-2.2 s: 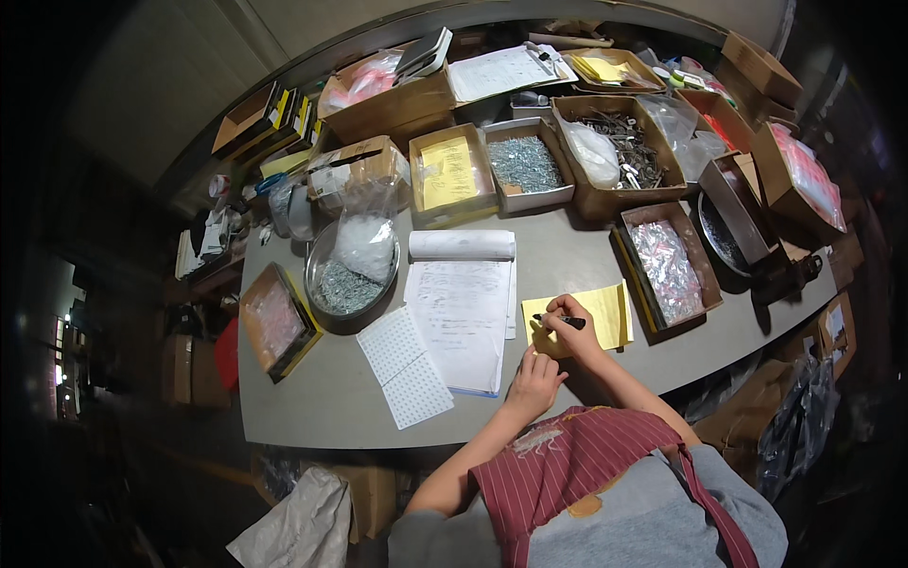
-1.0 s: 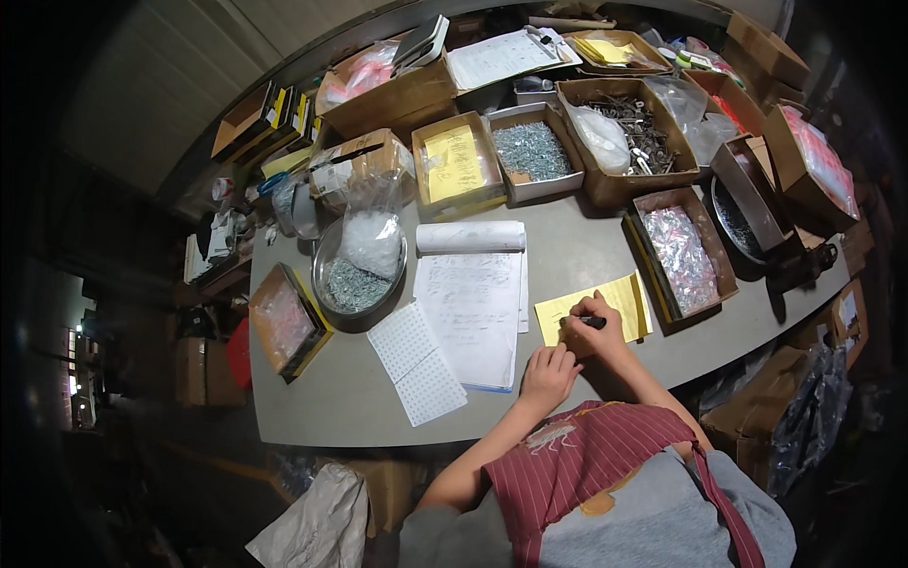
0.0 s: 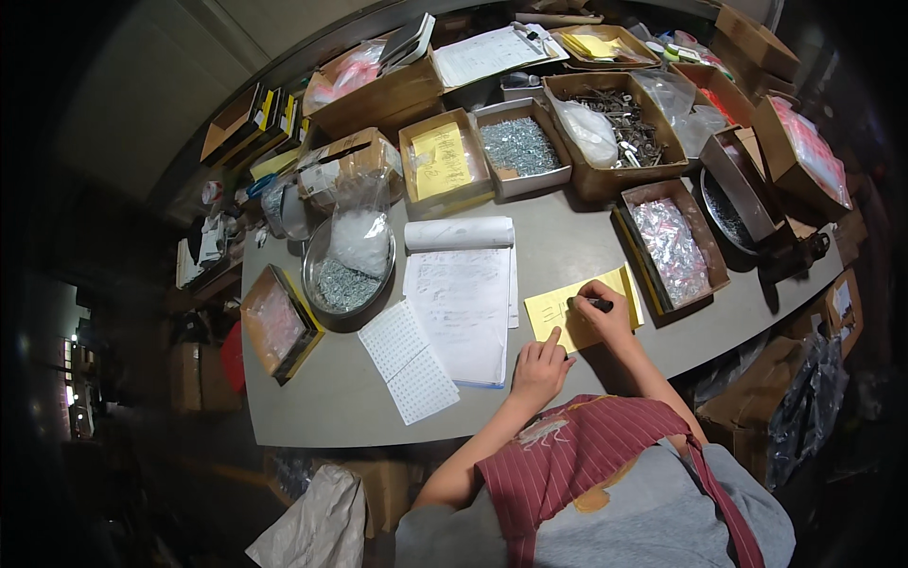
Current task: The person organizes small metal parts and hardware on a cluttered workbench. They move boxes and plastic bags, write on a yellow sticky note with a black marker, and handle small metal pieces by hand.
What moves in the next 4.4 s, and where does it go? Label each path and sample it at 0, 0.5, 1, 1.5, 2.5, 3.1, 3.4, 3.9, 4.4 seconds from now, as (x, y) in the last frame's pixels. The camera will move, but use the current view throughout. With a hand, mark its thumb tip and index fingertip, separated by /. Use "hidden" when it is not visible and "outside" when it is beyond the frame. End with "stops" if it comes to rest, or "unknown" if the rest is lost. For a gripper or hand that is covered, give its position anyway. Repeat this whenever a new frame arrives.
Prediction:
black marker: (593, 302) (604, 299) (609, 300) (612, 303) (613, 299) (617, 303) (631, 301) stops
left hand: (571, 362)/(559, 356) (571, 362)/(559, 354) (569, 363)/(558, 354) (569, 362)/(558, 353) (568, 361)/(558, 353) (569, 361)/(558, 352) (568, 362)/(557, 353) (566, 360)/(558, 340) (566, 360)/(558, 335)
right hand: (578, 301)/(582, 301) (588, 296)/(591, 297) (591, 296)/(592, 296) (594, 297)/(596, 300) (597, 293)/(600, 294) (601, 299)/(604, 303) (613, 295)/(612, 296) stops

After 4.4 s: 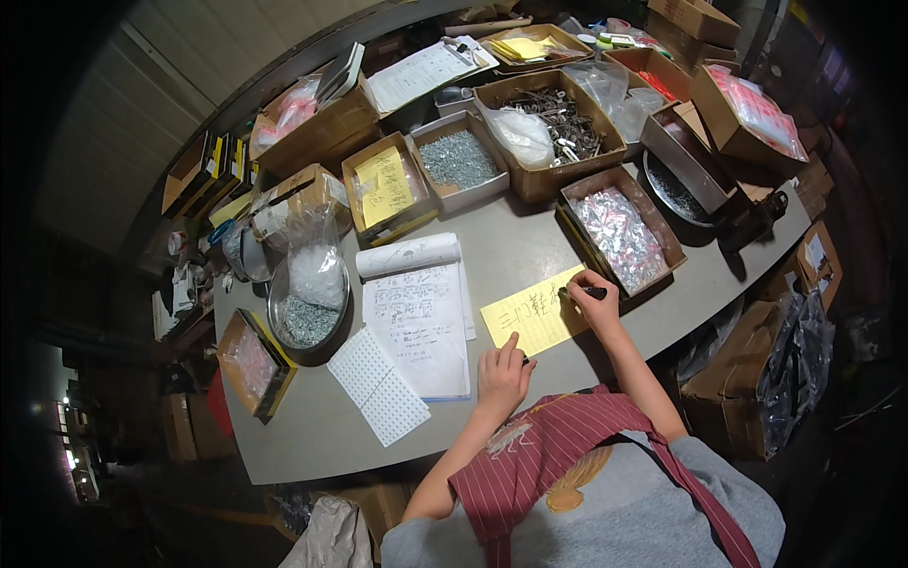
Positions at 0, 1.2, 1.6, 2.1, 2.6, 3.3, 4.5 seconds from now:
black marker: (587, 291) (594, 306) (614, 314) (562, 313) (554, 322) (561, 324) (581, 306)
yellow paper note: (539, 311) (522, 310) (418, 283) (529, 300) stops
black marker cap: (526, 361) (494, 347) (509, 348) (528, 348) hidden hidden (522, 356)
left hand: (531, 363)/(519, 339) (504, 344)/(496, 341) (405, 317)/(402, 317) (541, 342)/(536, 343) (528, 360)/(521, 349) stops
right hand: (571, 288)/(571, 290) (578, 300)/(576, 297) (598, 304)/(595, 301) (545, 309)/(538, 305) (536, 320)/(543, 320) (541, 323)/(549, 324) (563, 304)/(568, 301)

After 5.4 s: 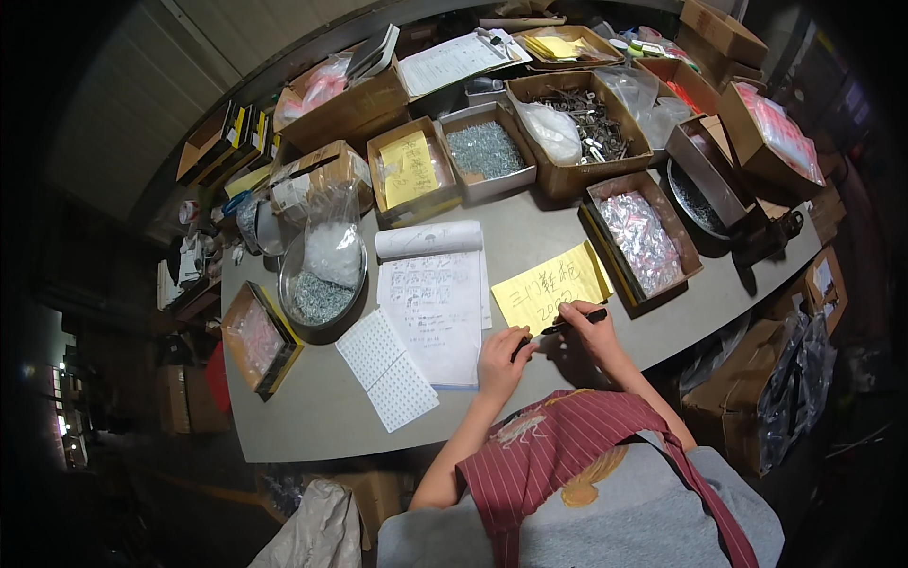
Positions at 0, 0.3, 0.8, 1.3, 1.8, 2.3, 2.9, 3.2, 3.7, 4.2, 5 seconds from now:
black marker: (579, 321) (563, 324) (543, 339) (542, 350) (554, 335) (610, 348) (585, 315) (590, 325) (605, 324) stops
yellow paper note: (550, 290) (550, 290) (550, 290) (550, 290) (550, 290) (494, 303) (429, 299) (290, 317) (238, 328) (235, 325) (231, 326)
left hand: (533, 349)/(526, 336) (533, 349)/(525, 336) (523, 357)/(528, 343) (525, 362)/(528, 344) (522, 358)/(527, 342) (496, 342)/(481, 321) (377, 306)/(374, 301) (246, 331)/(248, 326) (206, 342)/(196, 341) (267, 330)/(261, 320) (266, 343)/(261, 344)
right hand: (561, 308)/(561, 322) (548, 308)/(548, 328) (522, 337)/(534, 340) (522, 344)/(530, 346) (530, 331)/(536, 337) (589, 334)/(596, 348) (558, 311)/(566, 318) (562, 316)/(565, 322) (577, 312)/(579, 317) stops

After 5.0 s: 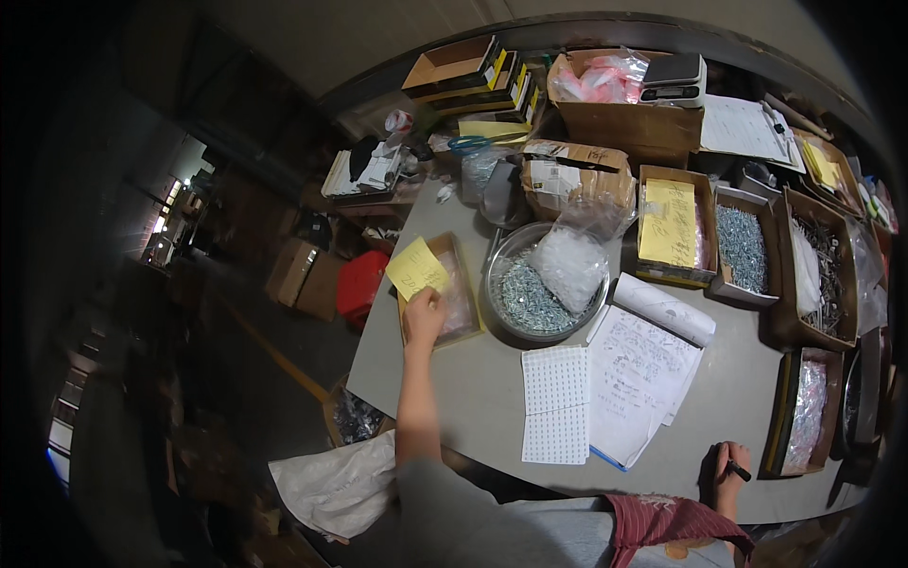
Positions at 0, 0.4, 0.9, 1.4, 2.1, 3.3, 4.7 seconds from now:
black marker: (738, 470) (738, 465) (734, 469) (734, 468) (735, 462) (741, 451) (728, 461)
yellow paper note: (417, 271) (432, 275) (438, 280) (436, 273) (443, 285) (440, 292) (434, 281)
left hand: (441, 300)/(436, 298) (424, 297)/(429, 297) (424, 282)/(420, 279) (458, 270)/(455, 269) (438, 243)/(437, 242) (429, 270)/(422, 266) (580, 419)/(532, 380)

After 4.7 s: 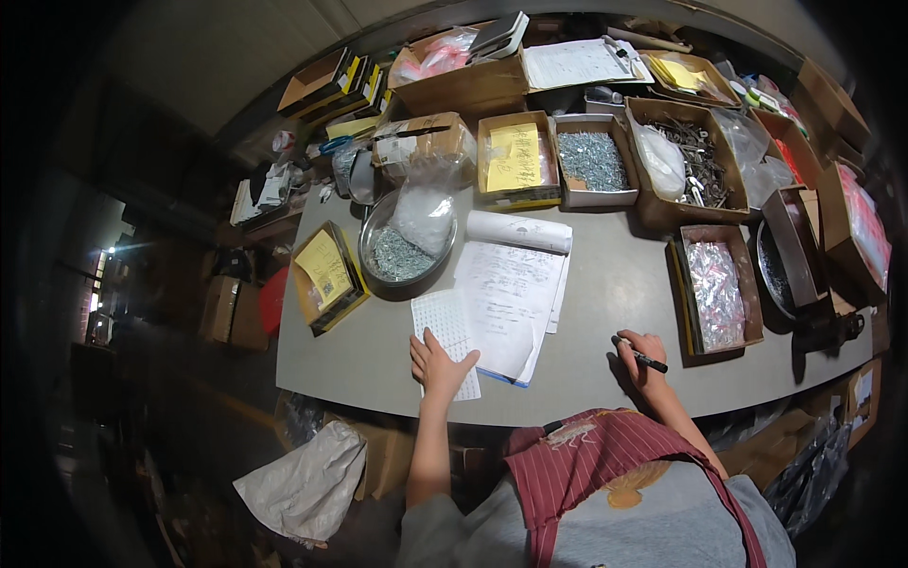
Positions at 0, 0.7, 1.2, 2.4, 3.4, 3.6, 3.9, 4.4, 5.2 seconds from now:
black marker: (643, 358) (638, 358) (618, 360) (612, 354) (608, 343) (611, 331) (600, 293) stops
white dotted sticker sheet: (445, 341) (408, 350) (394, 356) (390, 352) (398, 352) stops
small clear bag of screws: hidden hidden hidden hidden hidden hidden (401, 299) (594, 350) (586, 348)
left hand: (477, 355)/(422, 331) (435, 361)/(385, 340) (424, 367)/(379, 355) (424, 361)/(379, 348) (329, 293)/(322, 296) (328, 284)/(323, 287) (401, 297)/(399, 282) (577, 359)/(574, 337) (579, 360)/(575, 344)
right hand: (620, 346)/(622, 337) (618, 348)/(618, 342) (619, 345)/(619, 338) (627, 348)/(623, 335) (624, 355)/(622, 337) (628, 344)/(621, 319) (605, 337)/(613, 300) (606, 346)/(601, 353) (598, 353)/(593, 351)

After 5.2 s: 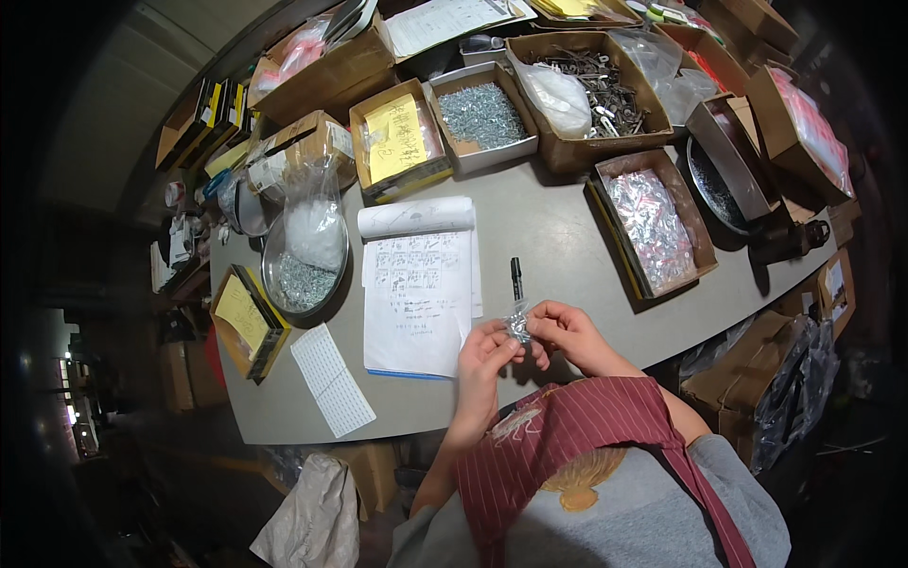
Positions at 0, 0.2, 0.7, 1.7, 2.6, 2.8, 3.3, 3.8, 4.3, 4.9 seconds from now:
right hand: (533, 329)/(528, 327) (534, 335)/(528, 335) (531, 335)/(533, 348) (537, 346)/(527, 343) (537, 344)/(530, 342) (536, 347)/(532, 338) (531, 349)/(529, 337) stops

